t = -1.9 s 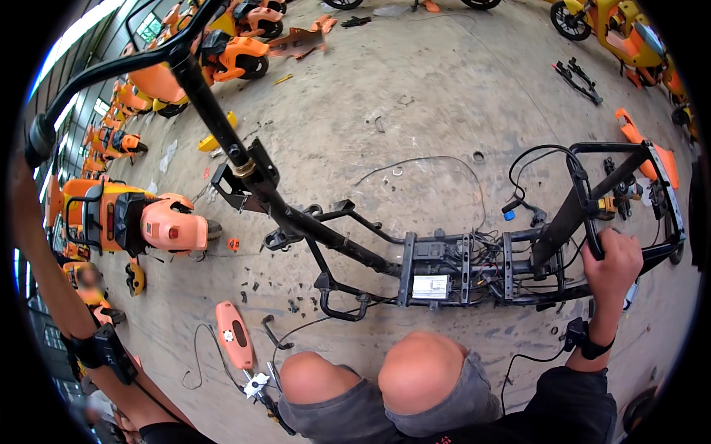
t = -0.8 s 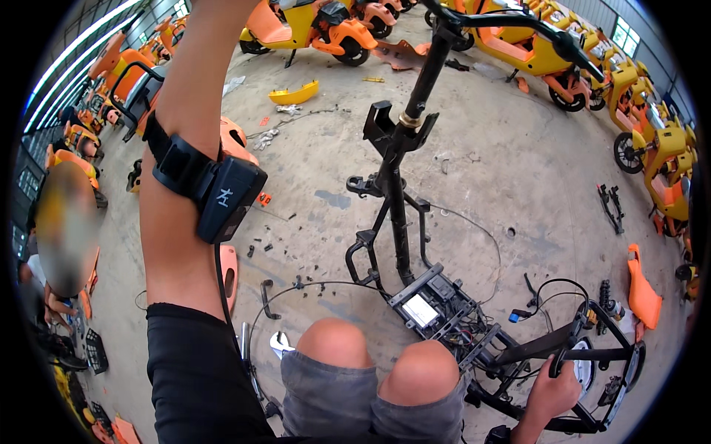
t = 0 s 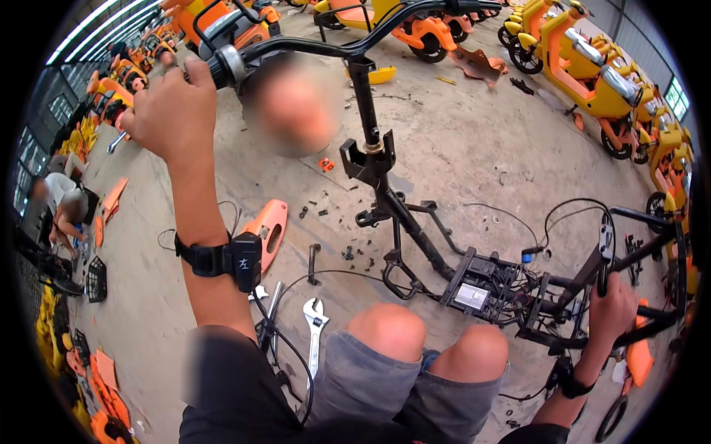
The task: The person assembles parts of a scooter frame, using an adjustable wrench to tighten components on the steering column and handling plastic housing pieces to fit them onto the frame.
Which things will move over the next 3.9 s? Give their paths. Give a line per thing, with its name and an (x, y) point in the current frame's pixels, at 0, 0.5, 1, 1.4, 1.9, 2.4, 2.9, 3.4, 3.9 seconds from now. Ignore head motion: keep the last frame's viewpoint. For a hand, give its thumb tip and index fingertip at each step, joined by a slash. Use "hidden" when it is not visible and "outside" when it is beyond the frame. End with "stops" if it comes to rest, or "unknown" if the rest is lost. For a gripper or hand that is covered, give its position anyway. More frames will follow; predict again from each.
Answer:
black scooter frame with handlebar: (487, 289) (524, 299) (553, 268) (577, 245) (548, 271) (562, 263) (540, 228) (558, 195) (541, 198)
small silver wrench: (117, 141) outside outside hidden hidden hidden hidden outside hidden
left hand: (189, 62)/(175, 86) (159, 57)/(148, 74) outside outside outside/(238, 11) outside/(161, 10) outside outside outside
right hand: (602, 286)/(611, 287) (603, 265)/(610, 266) (597, 281)/(606, 284) (596, 311)/(603, 318) (596, 281)/(595, 286) (602, 231)/(610, 229) (601, 272)/(611, 269) (590, 293)/(600, 295) (584, 279)/(593, 280)

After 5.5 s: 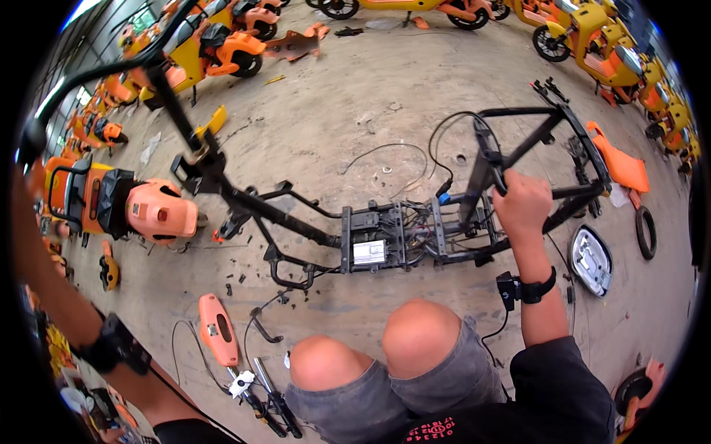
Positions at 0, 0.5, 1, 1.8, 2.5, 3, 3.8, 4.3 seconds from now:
black scooter frame with handlebar: (378, 236) (367, 238) (279, 256) (290, 305) (300, 268) (322, 223) (275, 258) (278, 276)
right hand: (496, 190)/(509, 188) (501, 190)/(512, 186) (498, 199)/(508, 197) (447, 163)/(453, 152) (461, 156)/(473, 155) (480, 169)/(490, 166) (461, 181)/(467, 162) (431, 180)/(431, 159)

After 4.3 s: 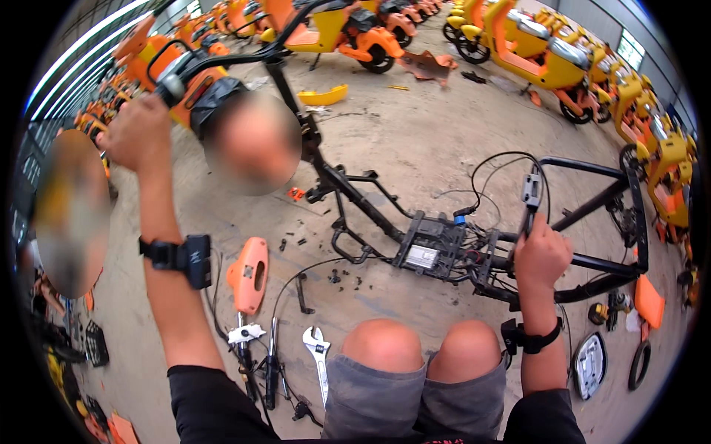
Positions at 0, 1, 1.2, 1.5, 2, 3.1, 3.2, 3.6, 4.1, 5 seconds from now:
black scooter frame with handlebar: (435, 248) (440, 256) (442, 259) (443, 260) (442, 260) (455, 260) (455, 259) (438, 260) (455, 264) (449, 267)
small silver wrench: hidden hidden hidden (84, 136) (97, 112) outside outside outside outside hidden
left hand: (144, 94)/(136, 112) (109, 96)/(110, 113) (119, 84)/(118, 103) (150, 48)/(141, 77) (196, 24)/(173, 45) outside outside outside outside outside
right hand: (528, 235)/(537, 219) (531, 271)/(543, 270) (532, 270)/(542, 270) (532, 256)/(542, 258) (529, 251)/(535, 253) (583, 238)/(583, 257) (583, 241)/(582, 262) (575, 263)/(572, 285) (590, 268)/(588, 282) (590, 255)/(588, 267)

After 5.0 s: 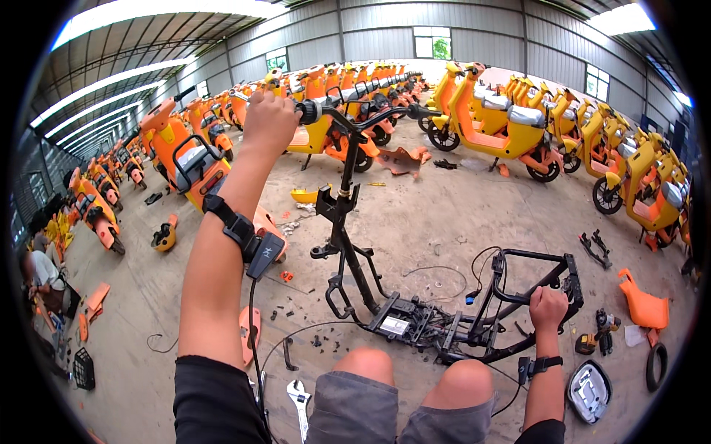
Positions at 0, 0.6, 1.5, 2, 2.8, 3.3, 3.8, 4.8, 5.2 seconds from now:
small silver wrench: hidden hidden (424, 308) (432, 371) (522, 286) (490, 332) (448, 379) (468, 348) (474, 338)
left hand: (297, 112)/(285, 112) (260, 95)/(261, 93) (426, 297)/(434, 300) (420, 322)/(434, 323) (505, 287)/(497, 303) (470, 384)/(460, 383) (447, 430)/(441, 429) (478, 416)/(469, 419) (483, 415)/(473, 417)
right hand: (540, 288)/(542, 299) (535, 292)/(536, 302) (538, 295)/(541, 302) (426, 402)/(459, 350) (546, 268)/(534, 275) (546, 277)/(532, 284) (461, 390)/(461, 388) (483, 340)/(484, 338) (488, 354)/(489, 347)

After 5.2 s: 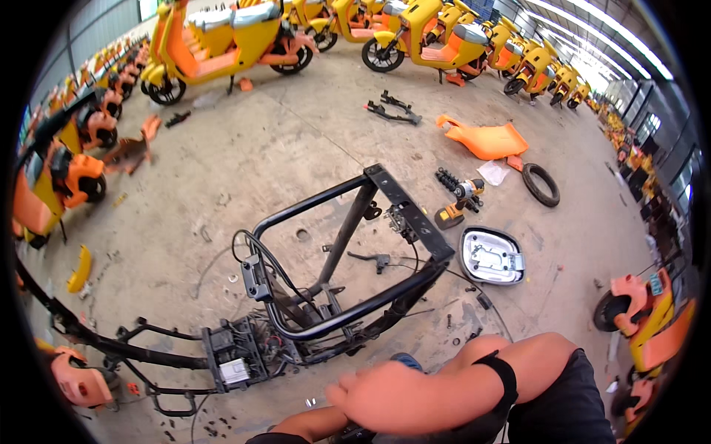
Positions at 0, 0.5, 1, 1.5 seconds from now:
black scooter frame with handlebar: (244, 351) (244, 351) (244, 351) (288, 351)
small silver wrench: (317, 402) (352, 273) (398, 240) (422, 208)
left hand: (408, 378)/(400, 381) (341, 299)/(321, 306) (371, 225)/(376, 244) (311, 208)/(304, 194)
right hand: (355, 408)/(348, 395) (373, 277)/(370, 274) (428, 242)/(418, 226) (431, 182)/(427, 167)

